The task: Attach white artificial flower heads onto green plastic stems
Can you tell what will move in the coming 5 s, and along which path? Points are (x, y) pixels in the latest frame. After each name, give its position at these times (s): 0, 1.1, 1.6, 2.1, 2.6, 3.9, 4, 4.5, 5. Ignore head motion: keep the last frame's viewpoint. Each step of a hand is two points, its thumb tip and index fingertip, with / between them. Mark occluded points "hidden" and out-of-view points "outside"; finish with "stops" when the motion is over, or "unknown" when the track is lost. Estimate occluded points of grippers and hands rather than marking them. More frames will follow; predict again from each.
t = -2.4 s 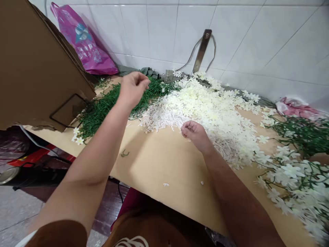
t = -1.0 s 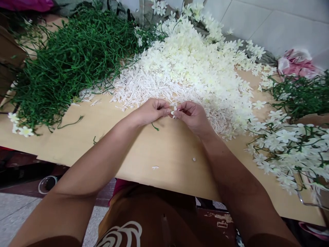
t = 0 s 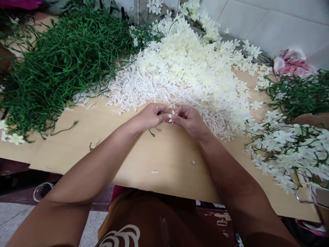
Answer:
green forked plastic stem: (151, 132) (153, 133) (152, 131) (172, 120) (164, 145) stops
white flower head: (171, 117) (171, 115) (172, 110) (192, 108) (188, 137) stops
white flower head: hidden hidden hidden hidden hidden (186, 92) (175, 99) (168, 100) (165, 102)
left hand: (172, 118)/(169, 119) (174, 113)/(166, 120) (179, 109)/(168, 119) (166, 106)/(169, 104) (169, 126)/(174, 128) (173, 106)/(174, 104) (174, 105)/(172, 104) (171, 100)/(165, 107) (174, 105)/(168, 112)
right hand: (169, 119)/(175, 116) (167, 116)/(174, 117) (169, 112)/(174, 113) (187, 107)/(193, 109) (190, 100)/(191, 99) (187, 90)/(191, 93) (176, 98)/(180, 100) (171, 98)/(175, 99) (170, 100)/(171, 102)

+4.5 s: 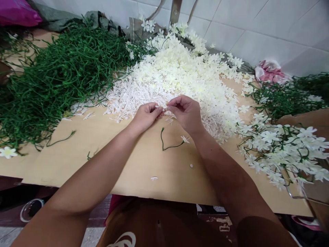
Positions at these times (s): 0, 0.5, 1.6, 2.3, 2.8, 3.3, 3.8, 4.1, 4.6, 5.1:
green forked plastic stem: (164, 149) (164, 149) (164, 149) (164, 149) (164, 149) (164, 149) (157, 145) (149, 141) (144, 133) (147, 131)
white flower head: (185, 139) (185, 139) (185, 139) (185, 139) (185, 139) (185, 139) (181, 142) (160, 150) (148, 143) (156, 142)
white flower head: (164, 108) (162, 110) (164, 111) (163, 112) (164, 110) (163, 110) (170, 110) (164, 119) (166, 115) (165, 115)
left hand: (167, 107)/(162, 114) (170, 112)/(165, 118) (165, 113)/(162, 120) (159, 115)/(158, 121) (161, 110)/(159, 111) (163, 108)/(161, 110) (158, 131)/(155, 129) (158, 129)/(158, 128) (162, 118)/(159, 118) (163, 116)/(159, 115)
right hand: (167, 106)/(171, 107) (166, 108)/(167, 109) (167, 107)/(173, 109) (166, 110)/(169, 112) (163, 108)/(172, 108) (159, 110)/(165, 107) (165, 109)/(171, 111) (161, 122)/(166, 118) (163, 116)/(168, 116) (162, 115)/(169, 115)

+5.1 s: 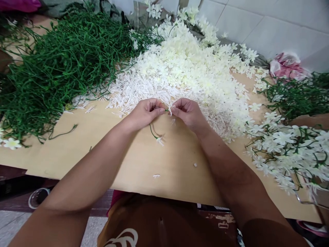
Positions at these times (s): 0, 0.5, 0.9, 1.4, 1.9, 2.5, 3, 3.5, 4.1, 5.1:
green forked plastic stem: (151, 128) (148, 129) (146, 130) (149, 127) (145, 131) (145, 134) (153, 124) hidden hidden hidden
white flower head: (160, 140) (157, 139) (154, 142) (159, 135) (151, 142) (150, 145) (155, 139) hidden hidden hidden
white flower head: (170, 110) (167, 111) (165, 113) (166, 112) (165, 115) (163, 116) (175, 111) hidden hidden hidden
left hand: (167, 112)/(163, 111) (168, 111)/(164, 110) (165, 115)/(163, 115) (165, 111)/(162, 117) (175, 113)/(158, 121) (167, 120)/(159, 123) (169, 101)/(164, 114) (169, 106)/(166, 114) (168, 103)/(164, 112) (167, 103)/(169, 96)
right hand: (166, 111)/(174, 111) (163, 113)/(172, 114) (160, 117)/(170, 116) (162, 115)/(170, 112) (162, 119)/(169, 115) (158, 122)/(168, 118) (173, 114)/(184, 112) (287, 110)/(284, 104) (192, 94)/(193, 96) (175, 91)/(180, 93)

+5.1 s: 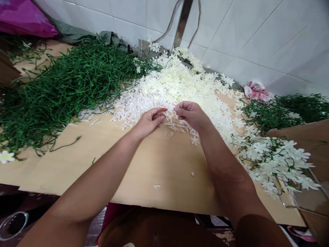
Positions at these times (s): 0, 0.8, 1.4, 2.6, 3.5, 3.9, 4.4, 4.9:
white flower head: (176, 108) (186, 105) (184, 98) (163, 116) stops
left hand: (167, 118)/(168, 111) (157, 113)/(158, 107) (158, 114)/(161, 112) (162, 114)/(161, 113) (161, 115)/(160, 113) (161, 116)/(161, 114) (163, 115)/(162, 113) (166, 115)/(161, 115)
right hand: (174, 109)/(178, 110) (184, 106)/(184, 104) (181, 101)/(183, 102) (161, 117)/(169, 116) (166, 115)/(165, 117) (163, 116)/(164, 118) (163, 116)/(169, 116) (162, 115)/(165, 116)

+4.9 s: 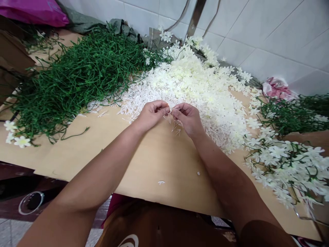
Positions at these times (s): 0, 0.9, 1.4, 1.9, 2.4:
left hand: (175, 110)/(169, 110) (168, 111)/(167, 114) (169, 113)/(167, 115) (169, 111)/(169, 113) (169, 114)/(168, 114)
right hand: (170, 110)/(173, 111) (171, 111)/(175, 112) (171, 111)/(175, 113) (171, 110)/(177, 111) (166, 117)/(173, 112)

